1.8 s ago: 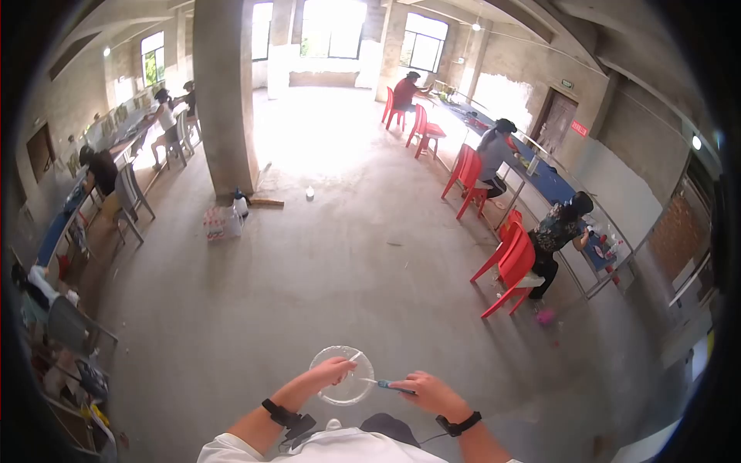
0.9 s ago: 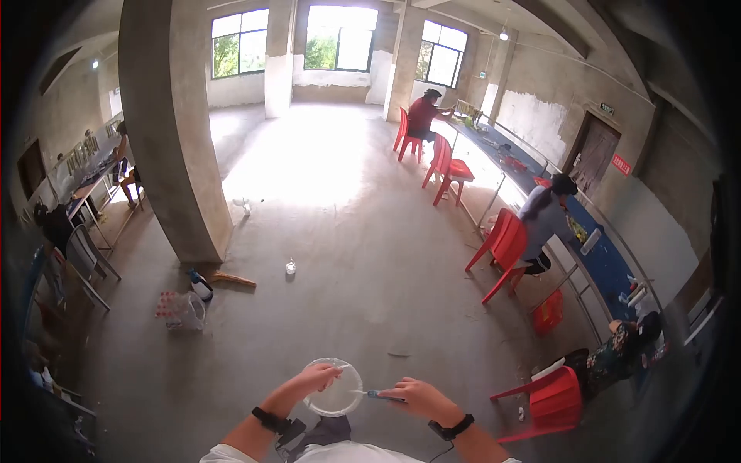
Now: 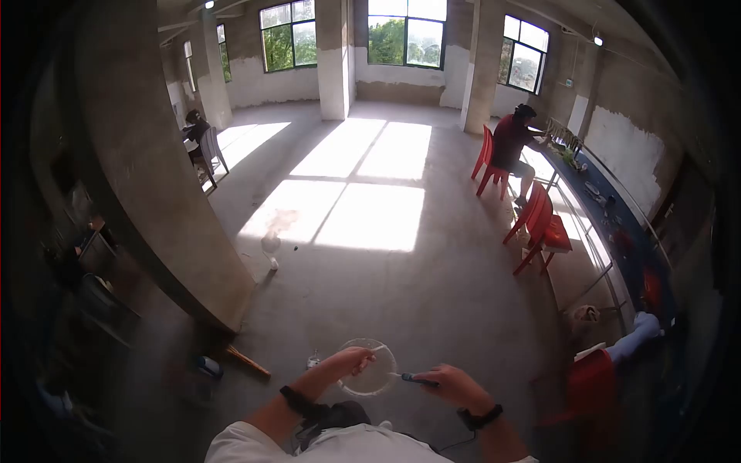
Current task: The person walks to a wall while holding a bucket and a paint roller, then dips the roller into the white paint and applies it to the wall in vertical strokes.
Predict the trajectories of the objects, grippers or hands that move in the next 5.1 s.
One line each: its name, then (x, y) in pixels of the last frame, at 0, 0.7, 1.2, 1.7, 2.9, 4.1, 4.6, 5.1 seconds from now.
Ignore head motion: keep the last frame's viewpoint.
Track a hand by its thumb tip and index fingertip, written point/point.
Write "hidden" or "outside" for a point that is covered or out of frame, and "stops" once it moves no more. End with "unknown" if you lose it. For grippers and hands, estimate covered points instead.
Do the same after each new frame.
white plastic paint bucket: (366, 368) (380, 184) (382, 125) (380, 101) (404, 86) (420, 74) (426, 74) (435, 75)
paint roller with blue handle: (395, 375) (396, 195) (395, 135) (393, 117) (410, 90) (424, 80) (428, 77) (438, 78)
left hand: (372, 350)/(374, 360) (382, 174)/(385, 179) (373, 119)/(377, 122) (378, 98)/(382, 101) (405, 84)/(406, 86) (421, 73)/(422, 74) (425, 72)/(426, 73) (434, 74)/(435, 75)
right hand: (425, 388)/(415, 379) (410, 197)/(414, 199) (408, 138)/(409, 137) (404, 118)/(405, 116) (415, 90)/(417, 91) (427, 79)/(428, 81) (431, 78)/(431, 78) (439, 78)/(440, 78)

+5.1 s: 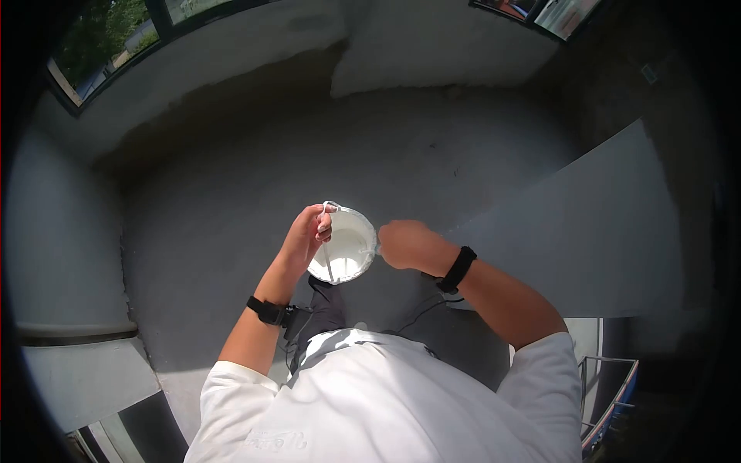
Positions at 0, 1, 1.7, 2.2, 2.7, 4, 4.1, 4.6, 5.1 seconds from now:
white plastic paint bucket: (339, 244) (415, 93) (408, 22) (413, 7) (432, 3) (461, 5) (462, 4) (463, 9) (464, 12)
paint roller with blue handle: (372, 249) (421, 132) (428, 60) (429, 43) (444, 34) (466, 34) stops
left hand: (320, 205)/(335, 211) (401, 78)/(414, 88) (395, 14)/(408, 22) outside/(408, 6) outside outside outside outside outside/(453, 2)
right hand: (384, 249)/(395, 250) (452, 147)/(453, 140) (451, 71)/(451, 66) (450, 53)/(448, 49) (464, 43)/(461, 40) (485, 48)/(483, 45) stops

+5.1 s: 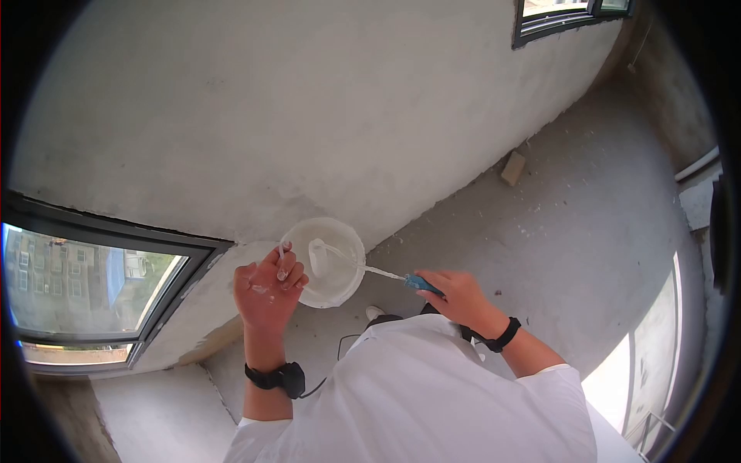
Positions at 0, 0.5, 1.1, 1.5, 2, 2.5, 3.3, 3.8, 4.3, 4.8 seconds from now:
left hand: (249, 261)/(286, 248) (250, 257)/(286, 247) (252, 256)/(288, 246) (254, 257)/(290, 248) (249, 254)/(288, 246) (255, 257)/(291, 249) (263, 253)/(298, 246) stops

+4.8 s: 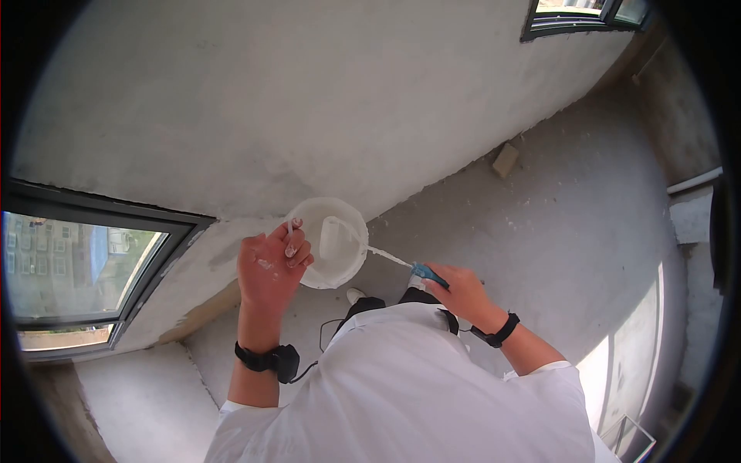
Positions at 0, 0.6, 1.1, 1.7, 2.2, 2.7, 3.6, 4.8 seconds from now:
white plastic paint bucket: (325, 242) (333, 239) (333, 235) (340, 232) (341, 230) (357, 232) (321, 252) (253, 312)
paint roller with blue handle: (388, 256) (390, 254) (393, 254) (401, 255) (411, 252) (410, 259) (389, 267) (230, 171)
left hand: (261, 235)/(297, 228) (263, 229)/(301, 223) (269, 226)/(306, 221) (275, 220)/(311, 214) (277, 220)/(311, 214) (292, 219)/(326, 214) (262, 241)/(292, 234) (237, 309)/(244, 310)
right hand: (427, 282)/(425, 266) (429, 281)/(430, 271) (434, 280)/(435, 275) (441, 284)/(441, 273) (450, 285)/(449, 273) (445, 287)/(444, 275) (425, 300)/(427, 289) (259, 233)/(263, 233)

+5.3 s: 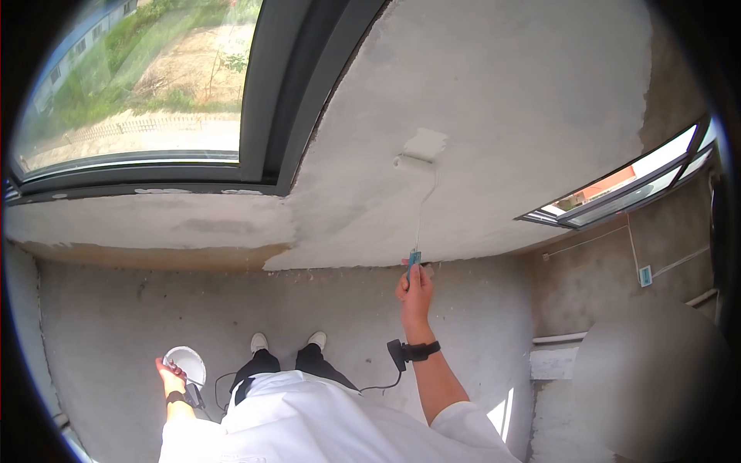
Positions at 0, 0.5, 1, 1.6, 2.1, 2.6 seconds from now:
white plastic paint bucket: (184, 369) (186, 353) (185, 351) (183, 367) (187, 357) (185, 369)
paint roller with blue handle: (419, 218) (404, 239) (476, 188) (415, 239) (487, 167) (401, 239)
right hand: (416, 264)/(402, 263) (408, 280)/(395, 280) (466, 241)/(450, 236) (416, 277)/(405, 277) (475, 225)/(460, 217) (397, 276)/(386, 276)

